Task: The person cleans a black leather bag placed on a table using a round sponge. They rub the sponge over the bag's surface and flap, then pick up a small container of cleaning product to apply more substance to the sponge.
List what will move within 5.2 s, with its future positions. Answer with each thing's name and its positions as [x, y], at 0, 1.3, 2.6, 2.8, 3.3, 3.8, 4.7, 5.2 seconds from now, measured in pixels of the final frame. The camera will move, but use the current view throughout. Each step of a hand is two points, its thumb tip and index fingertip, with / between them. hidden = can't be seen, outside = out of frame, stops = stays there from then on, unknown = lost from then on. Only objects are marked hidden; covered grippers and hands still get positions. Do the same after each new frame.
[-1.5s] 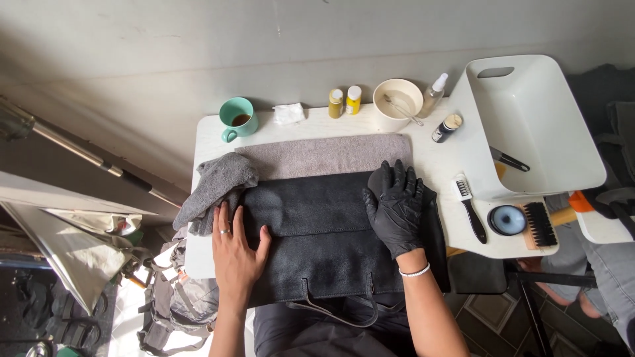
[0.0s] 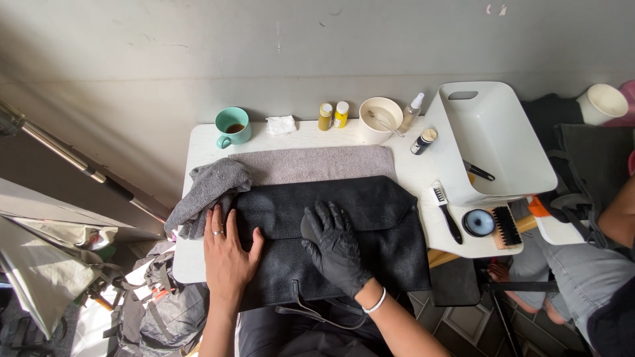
round dark grey sponge: [316, 227] [280, 224] [267, 225] [252, 210] [241, 203] [300, 233] [319, 233] [350, 192]
left hand: [257, 231]/[231, 210] [257, 234]/[232, 215] [226, 231]/[221, 213] [221, 233]/[218, 214] [226, 230]/[218, 210] [238, 226]/[220, 208] [242, 230]/[226, 210] [242, 230]/[226, 211]
right hand: [304, 241]/[306, 208] [269, 237]/[265, 211] [255, 242]/[250, 219] [238, 224]/[235, 202] [230, 231]/[226, 205] [292, 249]/[287, 223] [306, 252]/[309, 218] [329, 201]/[345, 179]

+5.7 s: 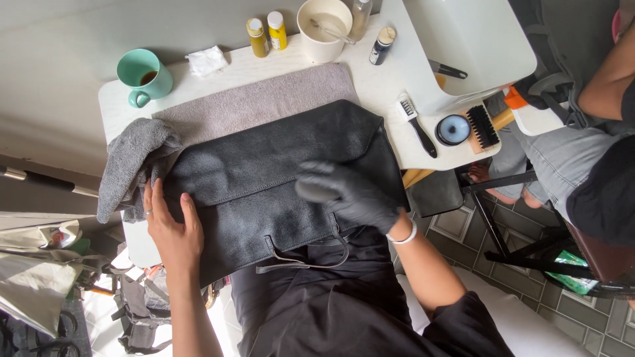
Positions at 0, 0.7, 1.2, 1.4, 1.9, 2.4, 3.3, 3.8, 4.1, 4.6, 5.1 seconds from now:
round dark grey sponge: [316, 185] [358, 127] [356, 181] [339, 173] [242, 196] [221, 213] [313, 174] [233, 211] [316, 189] [318, 175] [267, 195]
left hand: [183, 194]/[156, 178] [227, 209]/[167, 181] [219, 204]/[161, 181] [214, 197]/[162, 180] [211, 194]/[166, 179] [202, 194]/[168, 178] stops
right hand: [325, 200]/[298, 176] [352, 143]/[347, 119] [355, 201]/[348, 175] [325, 186]/[335, 163] [223, 208]/[231, 197] [223, 245]/[209, 232] [296, 180]/[298, 174] [237, 244]/[221, 229] [309, 212]/[301, 192] [305, 189]/[298, 175] [262, 217]/[246, 201]

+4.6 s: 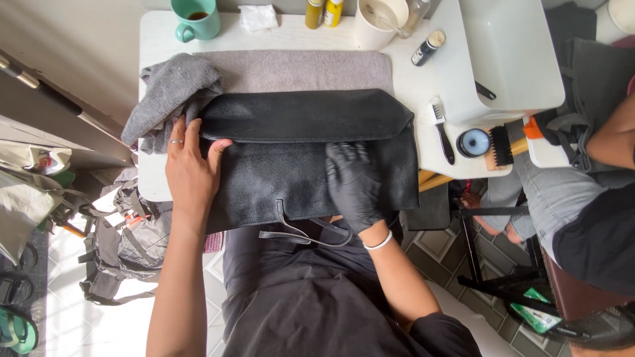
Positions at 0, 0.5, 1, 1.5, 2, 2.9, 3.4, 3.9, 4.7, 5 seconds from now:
round dark grey sponge: [346, 153] [294, 160] [383, 152] [381, 152] [306, 154] [390, 151] [277, 152] [256, 172] [327, 152] [255, 155]
right hand: [331, 163]/[326, 148] [284, 180]/[273, 160] [364, 153]/[364, 142] [360, 153]/[364, 141] [293, 161]/[297, 157] [374, 158]/[381, 140] [264, 155]/[265, 151] [258, 198]/[240, 182] [315, 150]/[323, 155] [243, 164]/[247, 157]

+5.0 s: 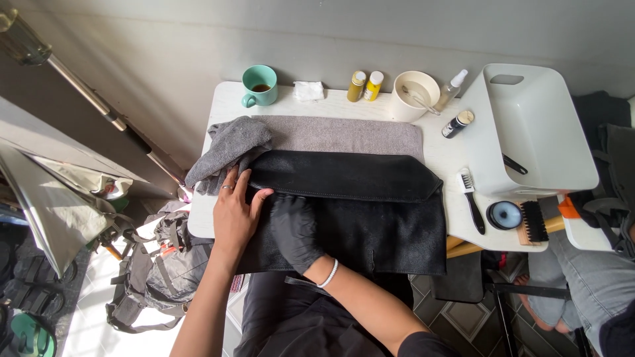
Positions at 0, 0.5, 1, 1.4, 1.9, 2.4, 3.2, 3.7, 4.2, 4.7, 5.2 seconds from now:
round dark grey sponge: [290, 205] [277, 218] [392, 239] [345, 224] [264, 206] [306, 246] [402, 214] [333, 210] [262, 218] [395, 234] [331, 214]
left hand: [269, 190]/[248, 172] [249, 177]/[249, 172] [246, 180]/[247, 172] [242, 176]/[248, 171] [213, 176]/[238, 169] [224, 175]/[242, 171] [232, 174]/[244, 171] [229, 172]/[242, 171] [231, 173]/[242, 172] [235, 174]/[244, 173] [237, 175]/[244, 174]
right hand: [278, 212]/[283, 206] [264, 248]/[255, 228] [378, 258]/[378, 235] [330, 238]/[325, 225] [249, 221]/[242, 200] [303, 274]/[292, 257] [377, 209]/[399, 208] [293, 213]/[326, 205] [244, 241]/[242, 217] [402, 238]/[398, 223] [318, 225]/[331, 206]

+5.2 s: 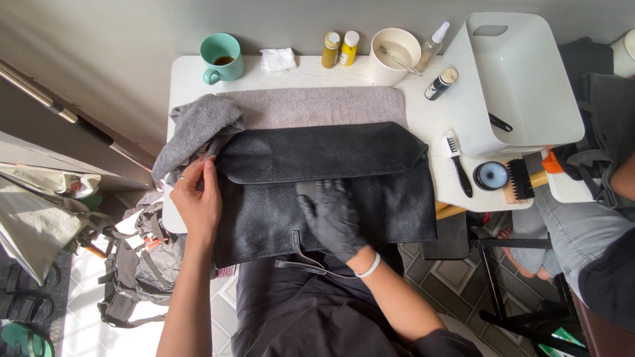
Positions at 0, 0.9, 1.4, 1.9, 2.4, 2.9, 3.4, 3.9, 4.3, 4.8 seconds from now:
round dark grey sponge: [316, 191] [332, 204] [368, 193] [300, 194] [399, 188] [285, 192] [278, 196] [388, 187] [288, 193] [252, 209]
right hand: [302, 205]/[314, 183] [317, 222]/[324, 190] [348, 197]/[367, 180] [289, 213]/[293, 191] [382, 190]/[400, 177] [274, 201]/[278, 186] [273, 213]/[266, 186] [370, 186]/[384, 175] [273, 198]/[279, 196] [245, 230]/[241, 209]

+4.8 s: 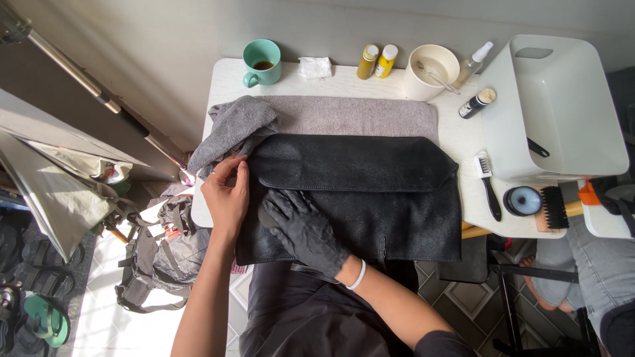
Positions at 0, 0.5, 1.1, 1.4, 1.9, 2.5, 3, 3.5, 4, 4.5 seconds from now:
round dark grey sponge: [278, 211] [426, 206] [293, 199] [273, 204] [404, 212] [313, 199] [304, 218] [430, 207] [360, 201] [363, 213]
right hand: [270, 231]/[267, 210] [409, 211]/[423, 193] [280, 213]/[282, 195] [258, 223]/[248, 201] [386, 226]/[398, 200] [299, 212]/[299, 190] [296, 243]/[286, 219] [408, 216]/[427, 193] [338, 207]/[346, 198] [355, 217]/[361, 206]

